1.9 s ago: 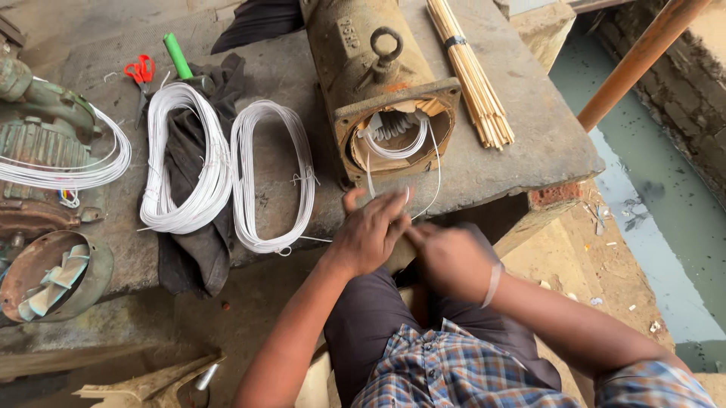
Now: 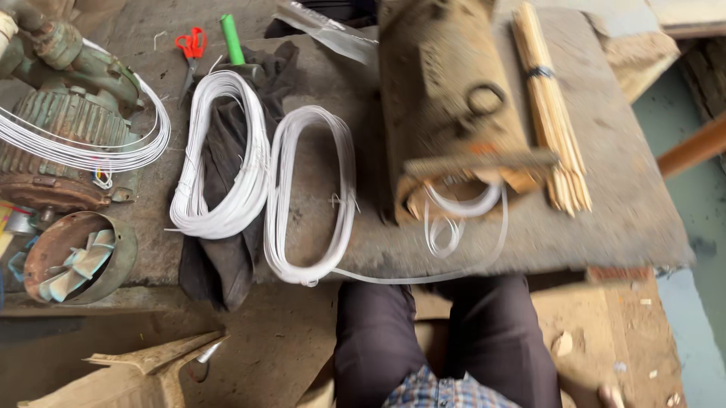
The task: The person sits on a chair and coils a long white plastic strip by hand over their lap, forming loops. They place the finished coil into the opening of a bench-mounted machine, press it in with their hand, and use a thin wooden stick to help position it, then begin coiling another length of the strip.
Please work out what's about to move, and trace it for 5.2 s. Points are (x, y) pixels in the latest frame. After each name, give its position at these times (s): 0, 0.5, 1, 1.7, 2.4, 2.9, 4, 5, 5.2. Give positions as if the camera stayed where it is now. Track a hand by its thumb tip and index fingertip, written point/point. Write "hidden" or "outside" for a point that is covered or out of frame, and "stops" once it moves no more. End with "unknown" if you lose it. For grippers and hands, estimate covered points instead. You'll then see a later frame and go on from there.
thin wooden stick: hidden hidden hidden hidden hidden (608, 298) (537, 348) (442, 312) (431, 291)
small looped white wire coil: (459, 211) (459, 211) (459, 211) (459, 211) (459, 211) (459, 211) (452, 211) (435, 217) (434, 219)

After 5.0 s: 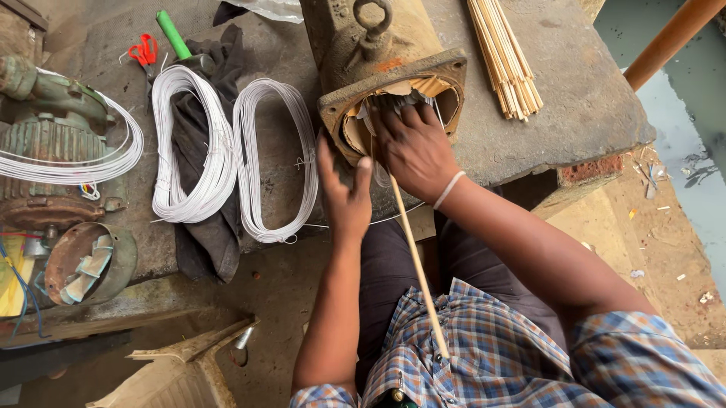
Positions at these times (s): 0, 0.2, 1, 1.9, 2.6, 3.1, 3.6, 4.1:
thin wooden stick: (412, 240) (397, 223) (378, 223) (400, 176) (431, 94) (492, 216) (505, 245) (505, 280)
small looped white wire coil: (386, 153) (384, 155) hidden hidden hidden (409, 131) stops
left hand: (368, 162)/(334, 139) (369, 201)/(340, 177) (377, 244)/(365, 226) (386, 271)/(384, 260) (395, 269)/(397, 263) (403, 264)/(402, 253) (400, 211)/(402, 194) (394, 172)/(418, 154)
right hand: (376, 144)/(378, 116) (367, 148)/(379, 121) (363, 130)/(372, 101) (378, 127)/(377, 111) (383, 105)/(386, 101) (428, 171)/(426, 170) (481, 237)/(471, 227) (468, 253)/(460, 243)

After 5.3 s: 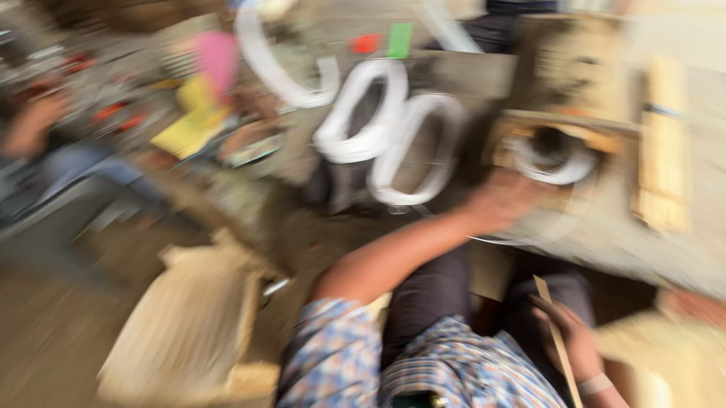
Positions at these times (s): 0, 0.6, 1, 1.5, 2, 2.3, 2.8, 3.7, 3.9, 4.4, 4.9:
thin wooden stick: (559, 343) (559, 355) (553, 354) (552, 352) (552, 352) (548, 351) (547, 350) (547, 351) (547, 351) (546, 350) (545, 340)
left hand: (531, 203)/(554, 186) (533, 191)/(525, 183) (534, 202)/(533, 180) (399, 118)/(483, 74) (430, 275)/(447, 266) (435, 286)/(444, 278) (435, 283)/(442, 276) (446, 290)/(453, 285) (447, 291)/(454, 286) stops
right hand: (541, 321)/(535, 300) (532, 315)/(532, 302) (526, 317)/(528, 303) (525, 315)/(527, 301) (527, 314)/(527, 302) (522, 314)/(525, 305) (521, 314)/(522, 304) (520, 314)/(524, 306) (520, 314)/(524, 304) (519, 317)/(526, 312) (540, 327)/(534, 292)

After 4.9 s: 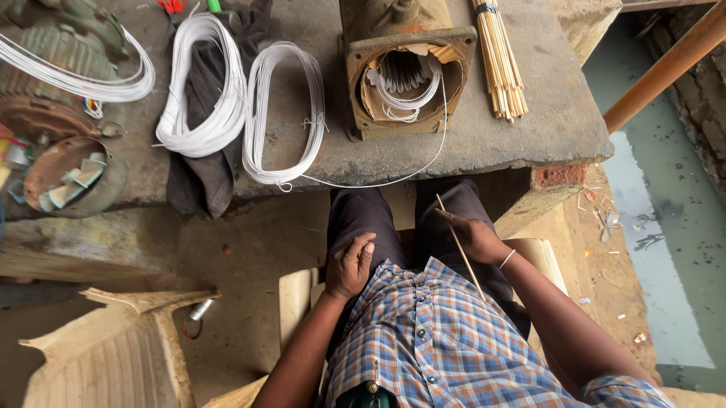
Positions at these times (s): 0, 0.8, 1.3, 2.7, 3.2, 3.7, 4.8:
small looped white wire coil: (405, 104) (405, 104) hidden (432, 88) hidden hidden hidden
left hand: (370, 243)/(373, 235) (398, 219)/(399, 207) (449, 84)/(434, 81) (446, 99)/(436, 72) (453, 105)/(448, 96) stops
right hand: (453, 238)/(440, 210) (449, 229)/(444, 235) (451, 230)/(443, 233) (457, 228)/(448, 228) stops

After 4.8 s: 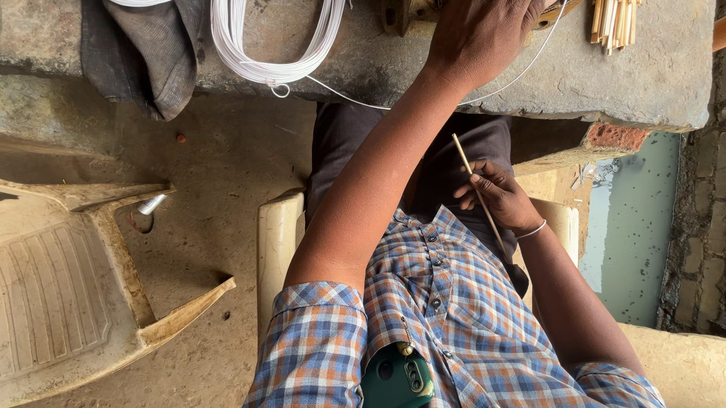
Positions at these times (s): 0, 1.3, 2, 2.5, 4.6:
thin wooden stick: (481, 198) outside (666, 5) (587, 0) hidden
left hand: (541, 5)/outside outside outside outside unknown
right hand: (477, 176)/(465, 171) (717, 51)/(702, 43) unknown

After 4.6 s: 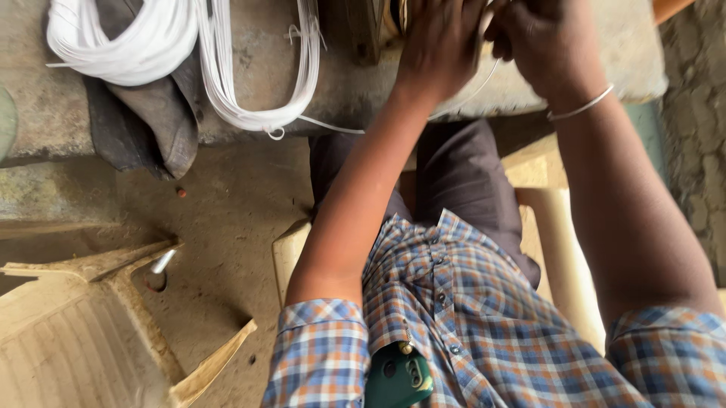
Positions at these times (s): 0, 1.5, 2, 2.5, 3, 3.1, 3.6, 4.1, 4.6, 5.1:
small looped white wire coil: hidden (439, 7) outside (441, 15) (441, 15) (441, 15) (441, 15) (450, 20) (447, 20) (437, 21)
right hand: (502, 2)/(493, 14) outside outside (475, 1)/outside outside outside (534, 77)/(524, 69) (454, 78)/(454, 43) (447, 64)/(444, 38) (475, 39)/(474, 19)

